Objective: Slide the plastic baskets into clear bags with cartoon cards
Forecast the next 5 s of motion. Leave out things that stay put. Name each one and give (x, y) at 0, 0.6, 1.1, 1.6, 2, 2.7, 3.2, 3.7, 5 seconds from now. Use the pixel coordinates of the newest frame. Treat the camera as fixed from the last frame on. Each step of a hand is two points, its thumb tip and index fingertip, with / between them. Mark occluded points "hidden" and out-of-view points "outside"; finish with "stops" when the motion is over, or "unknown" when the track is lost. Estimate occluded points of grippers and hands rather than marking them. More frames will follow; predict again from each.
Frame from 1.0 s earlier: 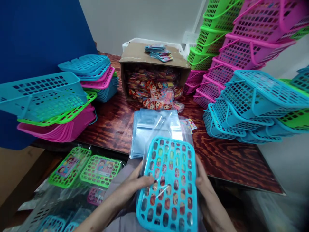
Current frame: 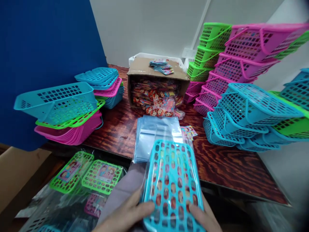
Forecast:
blue lidded plastic basket: (172, 186) (168, 134) (167, 134) stops
clear plastic bag: (172, 175) (168, 132) (166, 136) stops
left hand: (154, 192)/(160, 172) (151, 132)/(155, 135) (145, 149)/(145, 143) (144, 154)/(147, 149) (148, 151)/(147, 141) (146, 152)/(148, 144) (144, 154)/(147, 147) (144, 130)/(145, 127) (153, 158)/(162, 153)
right hand: (189, 188)/(187, 172) (186, 137)/(185, 134) (183, 158)/(183, 157) (185, 162)/(185, 158) (181, 159)/(186, 151) (189, 155)/(186, 149) (185, 162)/(186, 157) (189, 136)/(184, 135) (188, 132)/(191, 131)

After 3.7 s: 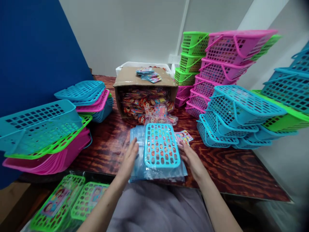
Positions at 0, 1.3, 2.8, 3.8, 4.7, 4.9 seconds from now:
cartoon card: (182, 137) (183, 137) (160, 154) (159, 143) stops
left hand: (136, 145)/(137, 141) (148, 177)/(158, 170) (152, 166)/(156, 166) (149, 172)/(156, 171) (157, 168)/(160, 170) (156, 167)/(159, 171)
right hand: (184, 146)/(179, 144) (183, 138)/(186, 136) (155, 192)/(156, 173) (150, 179)/(152, 160) (179, 171)/(177, 176) (178, 172)/(176, 177)

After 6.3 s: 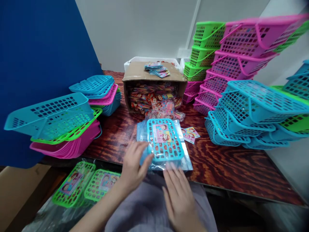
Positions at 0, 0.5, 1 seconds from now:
left hand: (155, 160)/(155, 150) (151, 137)/(154, 143) (152, 134)/(157, 140)
right hand: (166, 183)/(162, 166) (180, 139)/(175, 140) (175, 140)/(170, 139)

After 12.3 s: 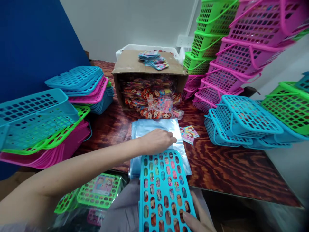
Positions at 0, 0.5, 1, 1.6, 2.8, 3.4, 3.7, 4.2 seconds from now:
blue lidded plastic basket: hidden hidden hidden (166, 200) hidden (162, 189) stops
left hand: (169, 144)/(168, 146) (169, 145)/(167, 147) (174, 147)/(169, 147) (181, 147)/(179, 151) (140, 158)/(142, 155) (145, 157)/(147, 158) (144, 155)/(145, 160) (143, 154)/(144, 158)

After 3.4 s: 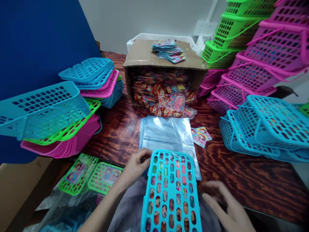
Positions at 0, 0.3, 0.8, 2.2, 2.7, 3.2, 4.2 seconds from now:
blue lidded plastic basket: (172, 195) (172, 195) (172, 195) (170, 195) (170, 195) (175, 221) outside
clear plastic bag: (168, 143) (167, 142) (166, 143) (168, 148) (167, 148) (172, 172) (176, 220)
left hand: (153, 158)/(155, 159) (153, 155)/(153, 161) (151, 154)/(153, 159) (141, 182)/(149, 178) (156, 157)/(155, 152) (162, 192)/(153, 165) outside/(166, 197)
right hand: (200, 189)/(201, 181) (184, 160)/(179, 154) (175, 150)/(174, 151) (173, 180)/(169, 184) unknown

